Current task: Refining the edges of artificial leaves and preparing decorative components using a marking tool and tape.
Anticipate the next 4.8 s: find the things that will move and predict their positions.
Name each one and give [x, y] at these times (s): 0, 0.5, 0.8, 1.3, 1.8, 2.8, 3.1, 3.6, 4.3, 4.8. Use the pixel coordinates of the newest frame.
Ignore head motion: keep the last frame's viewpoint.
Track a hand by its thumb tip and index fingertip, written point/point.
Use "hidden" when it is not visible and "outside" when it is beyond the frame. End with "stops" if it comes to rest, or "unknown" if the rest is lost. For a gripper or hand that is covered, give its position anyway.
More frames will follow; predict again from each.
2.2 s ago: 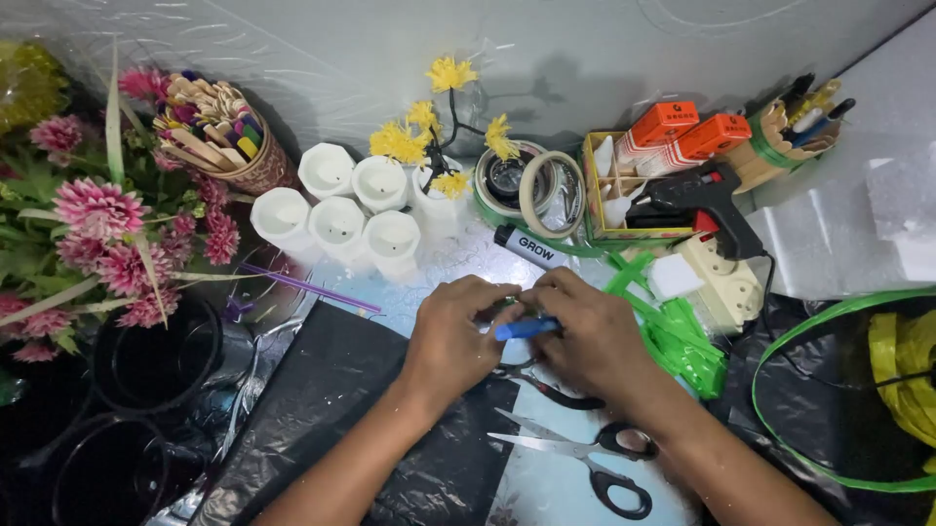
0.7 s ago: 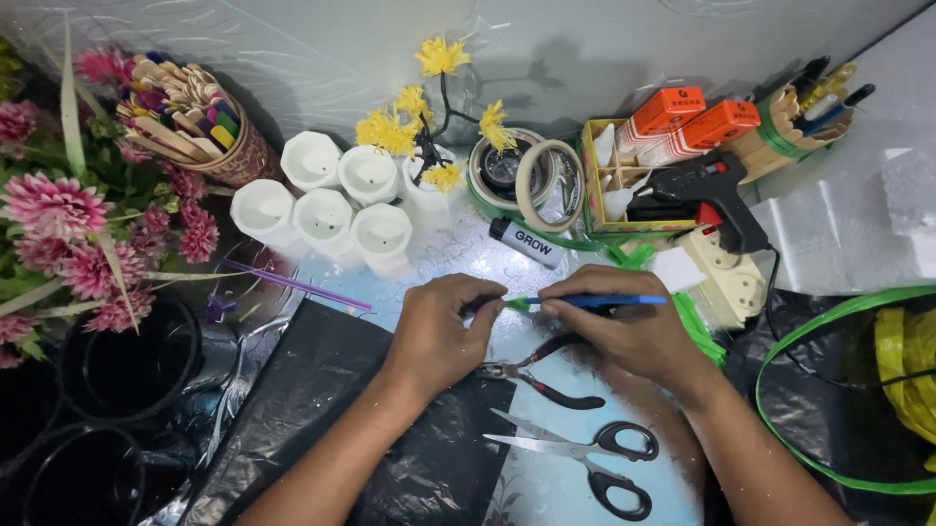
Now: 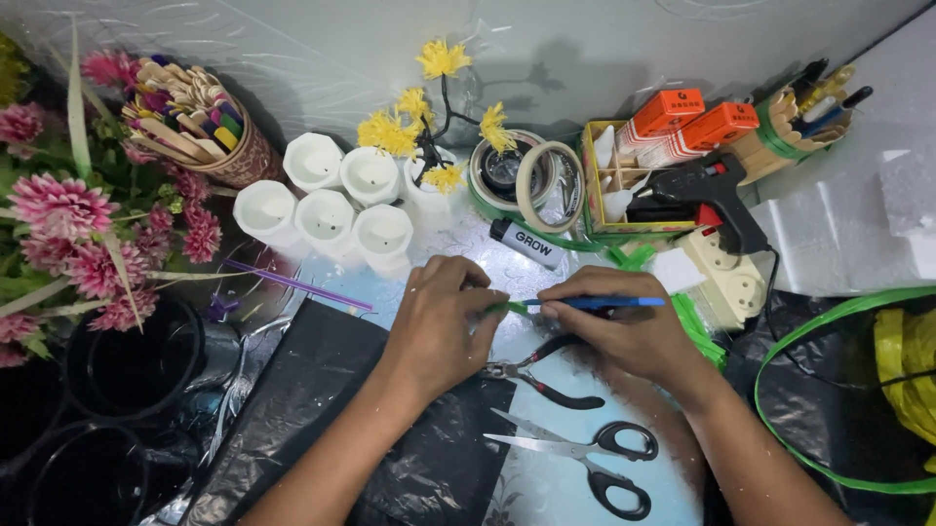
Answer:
blue craft knife: [597, 302] [623, 291] [633, 299] [663, 304] [618, 297] [599, 298] [604, 296] [568, 319] [565, 313] [564, 302]
small green fringed plastic leaf tuft: [515, 307] [520, 297] [525, 300] [502, 278] [524, 279] [547, 317] [547, 310] [532, 294] [541, 303] [539, 294]
left hand: [496, 313]/[500, 301] [496, 295]/[512, 290] [504, 294]/[521, 294] [479, 275]/[493, 278] [493, 294]/[515, 298] [544, 323]/[554, 311] [543, 320]/[539, 310] [516, 312]/[520, 299] [526, 314]/[530, 308] [525, 313]/[529, 309]
right hand: [542, 309]/[537, 300] [566, 293]/[562, 283] [568, 298]/[564, 289] [600, 296]/[588, 292] [726, 353]/[585, 251] [558, 317]/[562, 315] [563, 311]/[564, 308] [556, 331]/[567, 319] [553, 327]/[564, 301] [553, 313]/[567, 285]

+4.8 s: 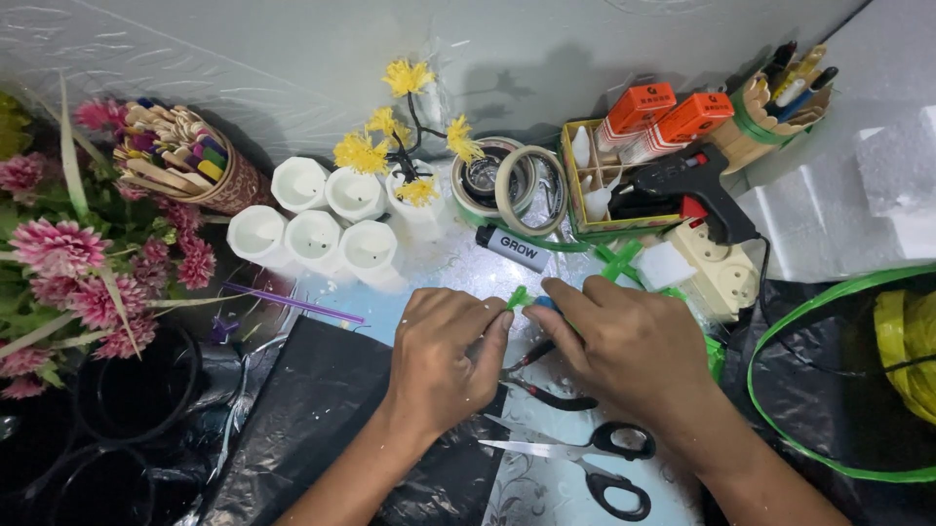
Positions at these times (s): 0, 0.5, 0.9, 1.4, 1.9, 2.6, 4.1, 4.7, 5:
blue craft knife: [546, 304] [572, 274] [550, 319] [551, 315] [576, 317] [567, 304] [556, 311] [563, 328] [560, 323]
small green fringed plastic leaf tuft: [518, 298] [515, 303] [515, 302] [522, 302] [517, 305] [537, 320] [522, 305] [524, 310] [529, 313]
left hand: [504, 317]/[509, 313] [502, 321]/[506, 318] [501, 319]/[506, 314] [509, 322]/[514, 319] [504, 319]/[507, 320] [519, 332]/[524, 332] [514, 320]/[513, 327] [510, 325]/[514, 321] [512, 328]/[522, 316]
right hand: [535, 315]/[548, 287] [557, 280]/[574, 258] [536, 329]/[553, 309] [535, 326]/[559, 311] [555, 326]/[563, 307] [549, 309]/[577, 304] [541, 320]/[563, 303] [546, 338]/[574, 331] [543, 333]/[572, 322]

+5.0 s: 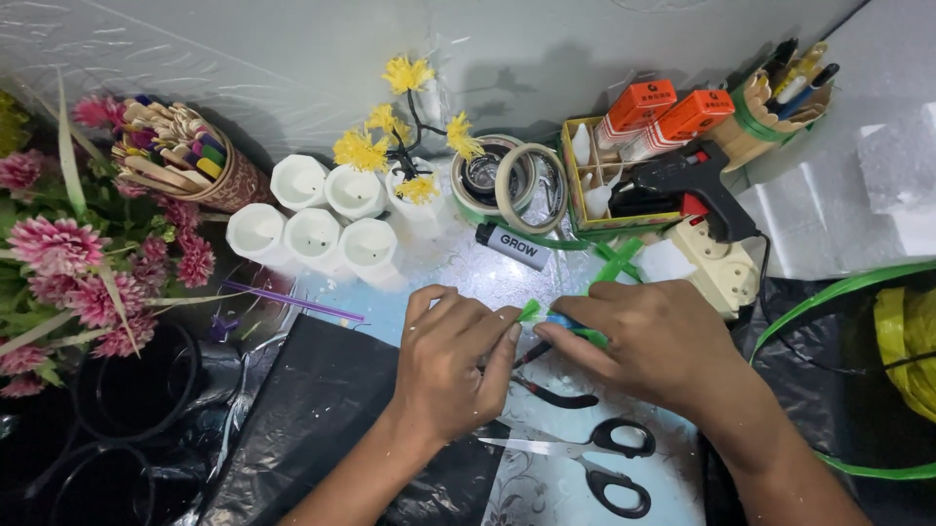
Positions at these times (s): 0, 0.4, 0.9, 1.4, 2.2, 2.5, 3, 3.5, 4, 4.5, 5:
blue craft knife: [560, 321] [561, 313] [593, 288] [559, 323] [563, 328] [559, 320] [574, 283] [578, 315] [563, 328] [564, 312] [554, 319]
small green fringed plastic leaf tuft: [529, 311] [526, 306] [525, 309] [530, 311] [530, 312] [526, 308] [526, 307] [509, 320] [510, 324] [510, 297] [518, 304]
left hand: [513, 326]/[522, 315] [515, 325]/[518, 324] [509, 325]/[515, 333] [514, 327]/[519, 325] [513, 327]/[520, 316] [512, 326]/[518, 324] [504, 314]/[515, 300] [493, 334]/[508, 282] [518, 334]/[524, 329] [499, 319]/[508, 310] [503, 325]/[513, 315]
right hand: [544, 331]/[573, 321] [543, 323]/[575, 312] [573, 292]/[591, 290] [542, 331]/[582, 328] [547, 336]/[572, 325] [541, 329]/[568, 317] [567, 291]/[562, 303] [562, 324]/[538, 311] [572, 319]/[531, 310] [541, 325]/[548, 293] [533, 330]/[545, 299]

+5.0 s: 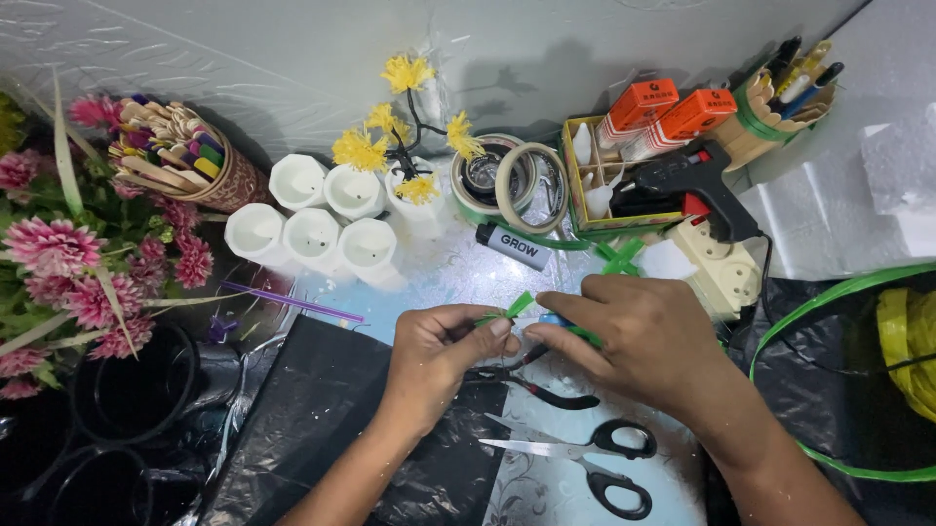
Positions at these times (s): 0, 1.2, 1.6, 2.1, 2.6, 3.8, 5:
blue craft knife: [554, 320] [577, 310] [561, 323] [565, 313] [569, 318] [575, 319] [570, 298]
small green fringed plastic leaf tuft: [518, 305] [523, 312] [526, 311] [529, 314] [519, 305] [523, 308] [537, 334]
left hand: [503, 326]/[513, 316] [512, 333]/[515, 328] [514, 333]/[515, 326] [521, 340]/[524, 329] [508, 325]/[514, 322] [511, 330]/[515, 322] [523, 352]/[530, 346]
right hand: [533, 331]/[545, 300] [557, 321]/[571, 301] [542, 334]/[567, 321] [545, 322]/[576, 318] [546, 330]/[563, 312] [549, 330]/[561, 311] [544, 308]/[569, 291]

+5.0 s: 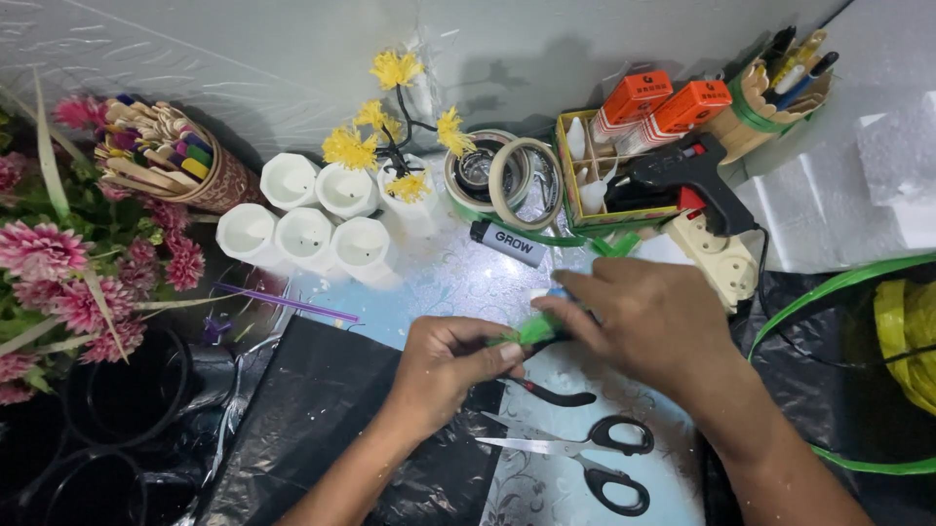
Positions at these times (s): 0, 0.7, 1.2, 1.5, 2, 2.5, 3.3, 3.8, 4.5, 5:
blue craft knife: [565, 295] [554, 316] [566, 302] [569, 307] [551, 317] [552, 316] [559, 322] [554, 318] [553, 308] [570, 315]
small green fringed plastic leaf tuft: [532, 332] [519, 308] [532, 321] [514, 303] [519, 304] [519, 304] [520, 306] [519, 306] [518, 314] [519, 305]
left hand: [518, 350]/[525, 344] [510, 331]/[514, 327] [516, 351]/[519, 326] [499, 324]/[502, 315] [506, 326]/[511, 320] [504, 329]/[508, 318] [506, 335]/[508, 314] [505, 325]/[513, 323] [519, 339]/[523, 345] [508, 327]/[515, 325]
right hand: [538, 306]/[564, 288] [533, 329]/[555, 309] [547, 308]/[570, 300] [545, 321]/[561, 297] [529, 329]/[553, 310] [532, 326]/[572, 321] [537, 335]/[561, 318] [533, 331]/[570, 322] [533, 320]/[558, 301] [541, 324]/[568, 314]

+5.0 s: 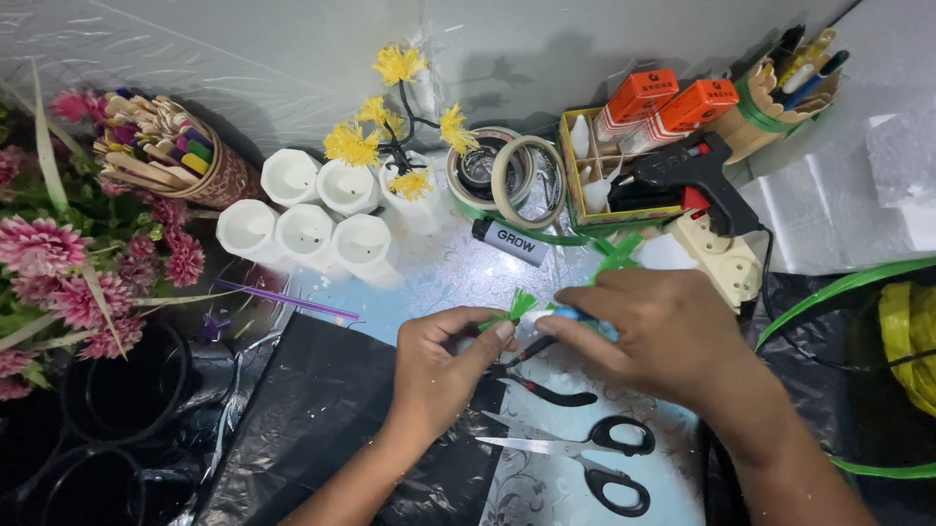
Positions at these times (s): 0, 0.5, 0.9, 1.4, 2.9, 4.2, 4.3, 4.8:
blue craft knife: [572, 314] [561, 312] [586, 281] [564, 317] [572, 316] [561, 314] [582, 304] [598, 312]
small green fringed plastic leaf tuft: [521, 304] [526, 311] [533, 315] [511, 290] [487, 312] [503, 334] [504, 331] [529, 326]
left hand: [509, 326]/[516, 323] [517, 334]/[522, 324] [516, 338]/[517, 324] [501, 316]/[510, 313] [513, 341]/[510, 332] [515, 342]/[505, 334] [518, 339]/[506, 335] [526, 343]/[518, 332]
right hand: [543, 323]/[570, 314] [541, 323]/[578, 322] [561, 287]/[579, 280] [511, 330]/[509, 332] [518, 361]/[514, 365] [507, 344]/[521, 358] [526, 328]/[512, 312] [527, 328]/[518, 329]

